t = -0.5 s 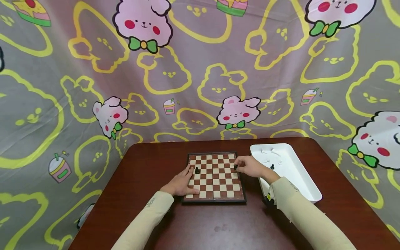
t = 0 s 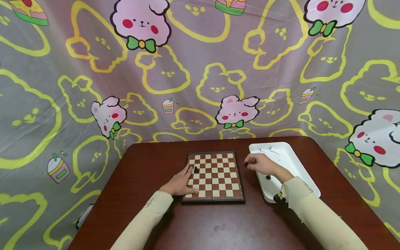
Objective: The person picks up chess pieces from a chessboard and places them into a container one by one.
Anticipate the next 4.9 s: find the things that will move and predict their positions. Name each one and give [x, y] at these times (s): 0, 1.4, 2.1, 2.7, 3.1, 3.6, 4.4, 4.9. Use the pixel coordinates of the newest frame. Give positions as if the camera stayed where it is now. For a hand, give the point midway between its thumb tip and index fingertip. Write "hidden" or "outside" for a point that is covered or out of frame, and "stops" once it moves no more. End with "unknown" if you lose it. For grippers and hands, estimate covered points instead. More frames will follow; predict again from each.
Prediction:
small black chess piece: [246, 165] [260, 177] stops
right hand: [247, 166] [272, 163] [255, 162] [231, 166] [225, 168] [224, 171] [214, 170] [201, 171]

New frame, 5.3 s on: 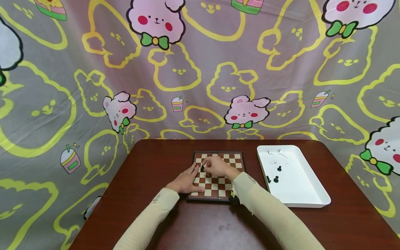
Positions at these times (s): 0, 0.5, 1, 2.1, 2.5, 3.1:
black chess piece: [202, 169] [203, 168] [207, 168] [256, 163] [270, 165] [286, 173]
right hand: [203, 168] [202, 168] [206, 169] [256, 161] [270, 163] [285, 172]

